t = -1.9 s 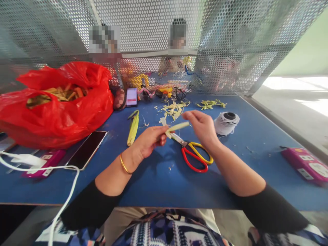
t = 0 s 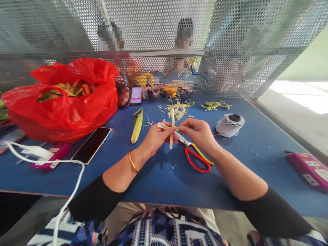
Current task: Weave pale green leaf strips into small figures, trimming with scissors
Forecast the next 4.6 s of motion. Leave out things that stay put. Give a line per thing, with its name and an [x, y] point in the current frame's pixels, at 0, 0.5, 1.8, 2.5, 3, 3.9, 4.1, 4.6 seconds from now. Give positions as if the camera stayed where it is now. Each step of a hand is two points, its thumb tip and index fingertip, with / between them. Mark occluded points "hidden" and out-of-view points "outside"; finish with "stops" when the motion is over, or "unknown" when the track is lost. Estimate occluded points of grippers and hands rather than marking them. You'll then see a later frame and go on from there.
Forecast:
cross-shaped woven leaf figure: [172, 128] [173, 127] [174, 131] [178, 131] [169, 126] [174, 126] [170, 134] [174, 134]
tapered green corn husk: [137, 126] [137, 126] [137, 126] [137, 126] [137, 126] [137, 126] [137, 122] [157, 108]
left hand: [180, 127]/[175, 128] [175, 120]/[177, 125] [181, 130]/[178, 130] [183, 133]/[181, 136] [173, 127]/[171, 126] [154, 119]/[153, 120] [143, 131]/[138, 128] [155, 112]/[160, 114]
right hand: [178, 127]/[180, 132] [180, 120]/[183, 129] [175, 130]/[180, 134] [177, 125]/[181, 132] [170, 136]/[172, 143] [179, 130]/[177, 133] [174, 135]/[174, 138] [179, 123]/[177, 125]

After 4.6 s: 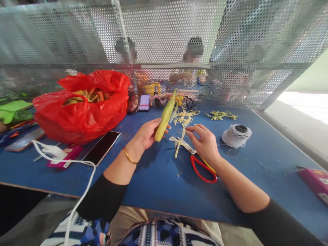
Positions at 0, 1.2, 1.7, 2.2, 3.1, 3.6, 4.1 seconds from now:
tapered green corn husk: [166, 116] [154, 126] [154, 126] [154, 126] hidden hidden hidden
bunch of pale green husks: hidden hidden hidden [70, 74] [144, 121] [154, 130] [154, 130]
bent pale husk piece: hidden hidden hidden hidden [129, 123] [136, 128] [136, 128]
left hand: [163, 120]/[168, 122] [106, 90]/[114, 88] unknown
right hand: [186, 131]/[183, 133] [178, 139]/[178, 138] [177, 143]/[175, 142] [177, 143]/[175, 142] stops

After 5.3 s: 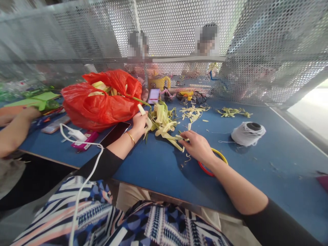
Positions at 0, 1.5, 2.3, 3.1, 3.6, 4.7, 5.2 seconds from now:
bent pale husk piece: [144, 115] [143, 123] stops
wide pale green leaf strip: hidden [188, 133] [186, 132] [183, 134] [185, 138] [170, 134] [171, 129]
narrow curved leaf strip: hidden hidden hidden hidden hidden [188, 128] [217, 120]
left hand: [149, 113]/[147, 112] [191, 129]/[188, 138] [185, 132]/[181, 135] [186, 131]/[182, 131] [191, 137]/[185, 138] [175, 121]/[174, 126] [174, 122]/[173, 129]
right hand: [181, 140]/[179, 138] [187, 128]/[188, 131] [188, 125]/[189, 130] [180, 134]/[183, 138] [186, 129]/[189, 133] [184, 135]/[184, 141] [219, 111]/[219, 116]

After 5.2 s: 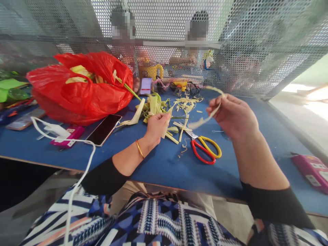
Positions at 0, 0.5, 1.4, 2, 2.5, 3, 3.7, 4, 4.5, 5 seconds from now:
wide pale green leaf strip: [167, 120] [177, 119] [190, 117] [185, 127] [180, 122] [181, 127] [180, 139] [180, 138] [174, 130] [172, 130]
narrow curved leaf strip: [215, 109] [208, 109] stops
red and yellow scissors: [201, 145] [201, 145] [201, 145] [201, 145] [201, 145] [201, 145] [201, 145] [201, 145] [201, 145] [214, 145]
left hand: [171, 113]/[169, 120] [181, 119]/[177, 121] [181, 121]/[176, 122] [181, 125]/[178, 124] [185, 120]/[178, 122] [186, 125]/[182, 126] [189, 136]/[187, 137] [188, 136]/[187, 138] [185, 127]/[180, 128] [181, 125]/[179, 127]
right hand: [219, 99]/[219, 105] [189, 112]/[191, 119] [201, 110]/[202, 110] [192, 121]/[192, 124] [183, 121]/[184, 126] [184, 124]/[186, 129] [215, 109]/[214, 111] [192, 117]/[192, 121] [200, 133]/[199, 130] [219, 152]/[210, 138]

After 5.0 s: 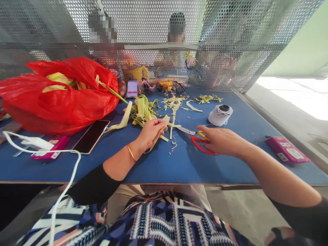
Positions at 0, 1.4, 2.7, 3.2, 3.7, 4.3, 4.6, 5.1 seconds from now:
wide pale green leaf strip: [160, 128] [177, 116] [191, 101] [173, 102] [169, 113] [166, 109] [166, 106] [169, 104]
red and yellow scissors: [199, 138] [199, 123] [205, 129] stops
left hand: [168, 123]/[166, 125] [181, 109]/[179, 108] [172, 117]/[171, 119] [168, 105]/[172, 117] [173, 113]/[171, 117] [174, 116]/[171, 117] [175, 116]/[172, 117] [178, 116]/[173, 117]
right hand: [205, 144]/[197, 132] [196, 124]/[200, 123] [207, 87]/[205, 92] [174, 118]/[170, 119] [172, 120]/[169, 122] [173, 118]/[174, 121] [174, 118]/[176, 120] [172, 119]/[178, 114]

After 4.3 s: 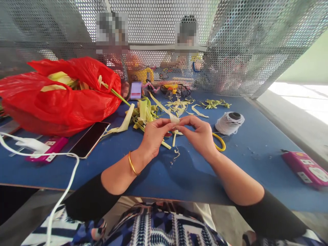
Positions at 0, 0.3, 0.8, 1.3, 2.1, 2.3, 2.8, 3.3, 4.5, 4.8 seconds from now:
left hand: [178, 123]/[175, 124] [180, 124]/[176, 124] [183, 125]/[178, 125] [178, 124]/[173, 124] [179, 124]/[174, 124] [181, 125]/[175, 124] [185, 128]/[178, 125] [177, 125]/[174, 124] stops
right hand: [177, 126]/[179, 129] [179, 126]/[181, 128] [176, 126]/[183, 121] [177, 126]/[177, 127] [178, 126]/[179, 129] [180, 125]/[180, 129] [180, 125]/[183, 126] [180, 125]/[180, 127] stops

